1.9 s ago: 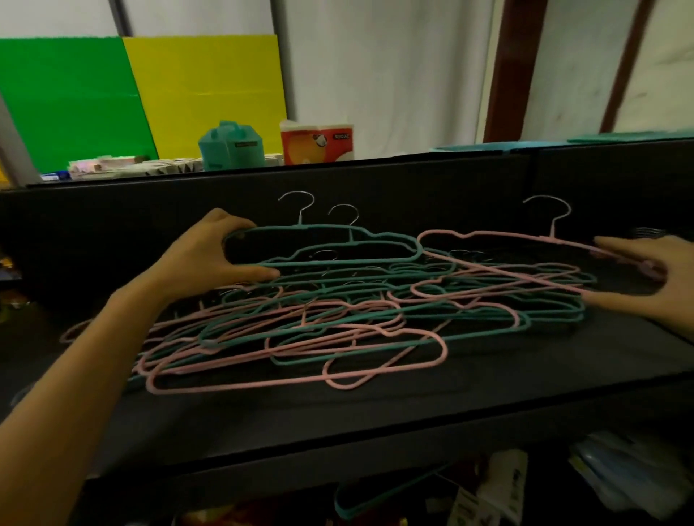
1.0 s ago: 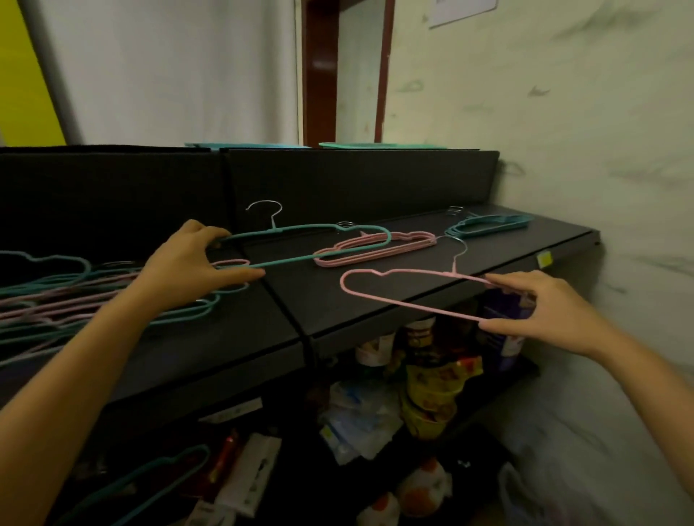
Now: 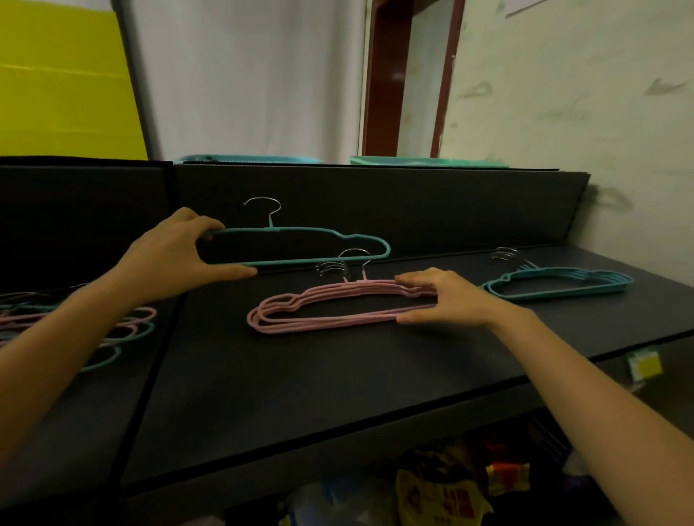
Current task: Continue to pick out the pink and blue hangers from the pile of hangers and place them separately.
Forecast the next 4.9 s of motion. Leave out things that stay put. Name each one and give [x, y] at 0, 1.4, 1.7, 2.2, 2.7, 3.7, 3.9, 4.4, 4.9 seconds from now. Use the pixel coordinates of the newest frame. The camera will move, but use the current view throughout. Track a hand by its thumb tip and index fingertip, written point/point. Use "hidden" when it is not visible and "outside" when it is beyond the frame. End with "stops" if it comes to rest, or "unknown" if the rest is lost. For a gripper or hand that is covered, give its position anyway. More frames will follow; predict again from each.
teal hanger: [273, 246] [582, 277] [580, 278] [548, 285] stops
left hand: [256, 271]/[225, 222] [564, 287]/[517, 259] [569, 289]/[521, 263] [474, 297]/[453, 277] [248, 401]/[223, 373] outside outside outside outside
right hand: [396, 318]/[391, 274] [692, 288]/[632, 279] [655, 287]/[625, 272] [546, 286]/[516, 269] [373, 348]/[337, 316] outside outside outside outside

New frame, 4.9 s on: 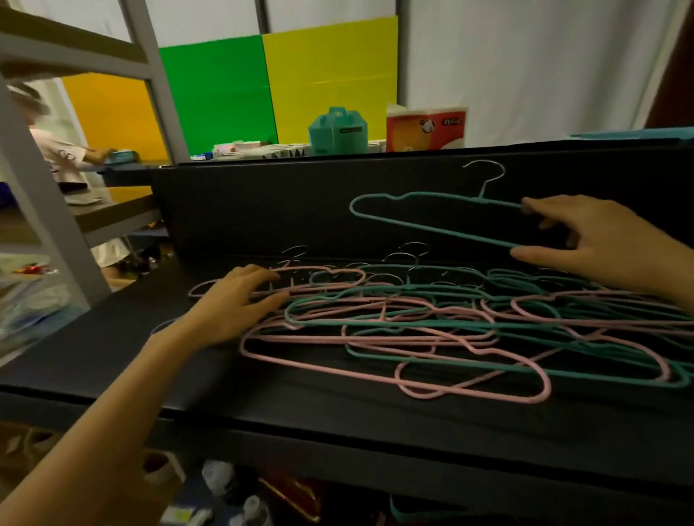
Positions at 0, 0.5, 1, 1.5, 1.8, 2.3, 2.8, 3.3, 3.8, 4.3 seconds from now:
teal hanger: [472, 219] [464, 255] [475, 266] [632, 297] outside hidden hidden hidden outside outside
pink hanger: [287, 281] [289, 281] [285, 276] [347, 262] [535, 309] outside outside outside outside outside
left hand: [287, 292]/[286, 270] [263, 302]/[252, 263] [265, 297]/[255, 266] [337, 292]/[326, 236] [552, 353]/[490, 262] outside outside outside outside outside
right hand: [514, 252]/[517, 197] [513, 299]/[514, 230] [509, 313]/[538, 245] outside outside unknown

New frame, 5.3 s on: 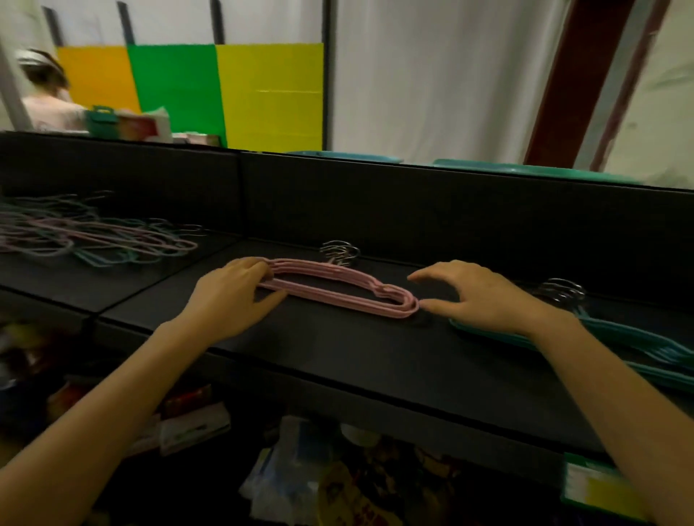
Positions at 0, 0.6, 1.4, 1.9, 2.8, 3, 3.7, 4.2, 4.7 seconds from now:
pink hanger: [50, 226] [50, 226] [50, 226] [68, 212] outside outside outside [86, 297] [284, 299]
teal hanger: [56, 229] [56, 229] [56, 229] [56, 229] [45, 224] [41, 219] [72, 217] [151, 258] [173, 232]
left hand: [291, 285]/[279, 267] [25, 294]/[25, 279] outside outside outside outside outside/[49, 193] [81, 263]/[129, 233] [126, 245]/[151, 221]
right hand: [414, 300]/[401, 269] [142, 283]/[145, 262] [105, 245]/[161, 235] [59, 222]/[143, 210] outside/[75, 218] outside/[55, 220] outside/[82, 253] [41, 359]/[238, 320] [293, 348]/[397, 311]

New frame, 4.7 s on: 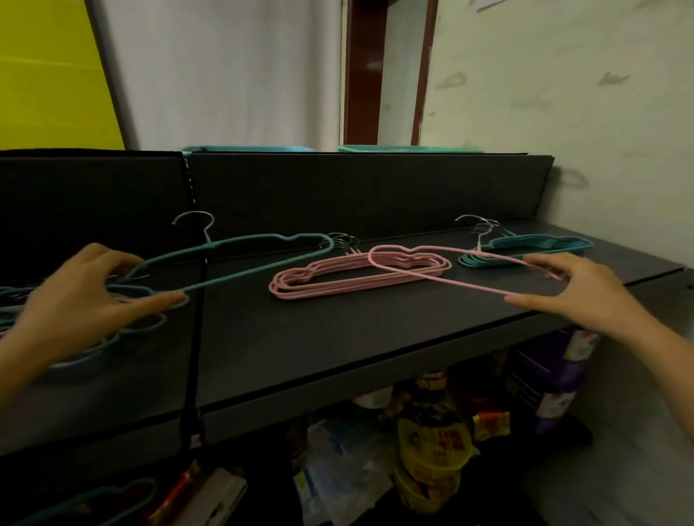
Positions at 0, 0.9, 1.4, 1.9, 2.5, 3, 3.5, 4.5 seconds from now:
pink hanger: [468, 270] [359, 265] stops
teal hanger: [217, 266] [334, 220] [492, 223] [557, 241] [551, 241] [503, 255] stops
left hand: [192, 298]/[149, 266] [315, 247]/[268, 216] [479, 243]/[423, 216] [541, 252]/[504, 235] [528, 252]/[495, 232] [467, 272]/[441, 259] [215, 407]/[173, 392] outside
right hand: [503, 299]/[512, 254] [390, 268]/[380, 240] [536, 266]/[512, 253] [621, 265]/[598, 255] [595, 260]/[572, 250] [515, 268]/[492, 257] [337, 336]/[306, 316] outside

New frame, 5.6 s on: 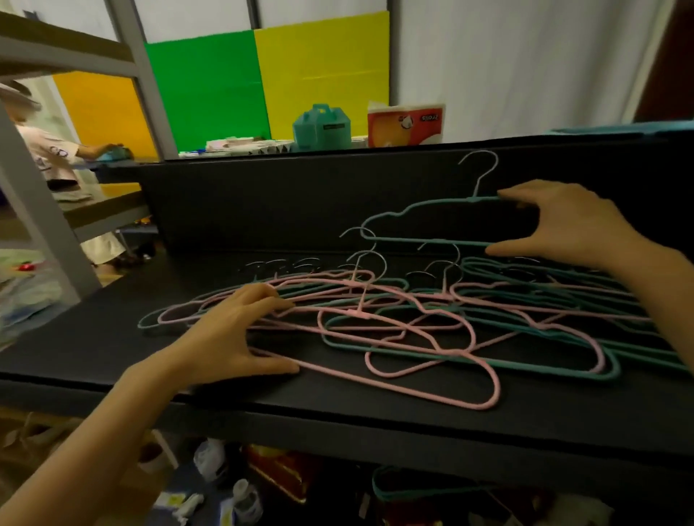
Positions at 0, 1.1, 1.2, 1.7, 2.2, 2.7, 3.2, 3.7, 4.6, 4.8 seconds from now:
teal hanger: [472, 222] [397, 230] [413, 225] outside hidden hidden hidden outside outside outside
pink hanger: [352, 351] [289, 334] [293, 324] [542, 321] outside outside outside outside outside outside
left hand: [300, 369]/[307, 301] [230, 355]/[250, 296] [236, 347]/[251, 291] [506, 347]/[464, 272] outside outside outside outside outside outside
right hand: [479, 251]/[491, 190] [397, 255]/[425, 200] [418, 256]/[452, 198] outside unknown

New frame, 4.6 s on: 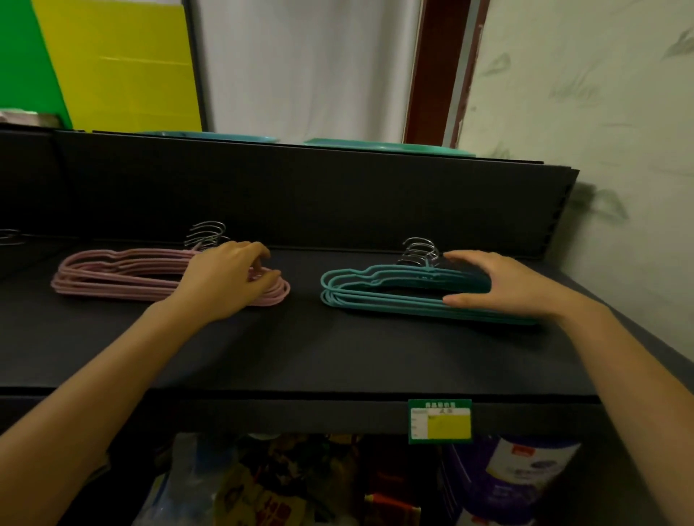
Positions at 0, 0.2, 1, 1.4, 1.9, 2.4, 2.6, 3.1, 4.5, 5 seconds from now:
left hand: [283, 266]/[273, 242] [254, 267]/[244, 245] outside outside outside outside outside outside outside outside
right hand: [441, 299]/[437, 252] [376, 278]/[370, 243] outside outside outside outside outside outside outside outside

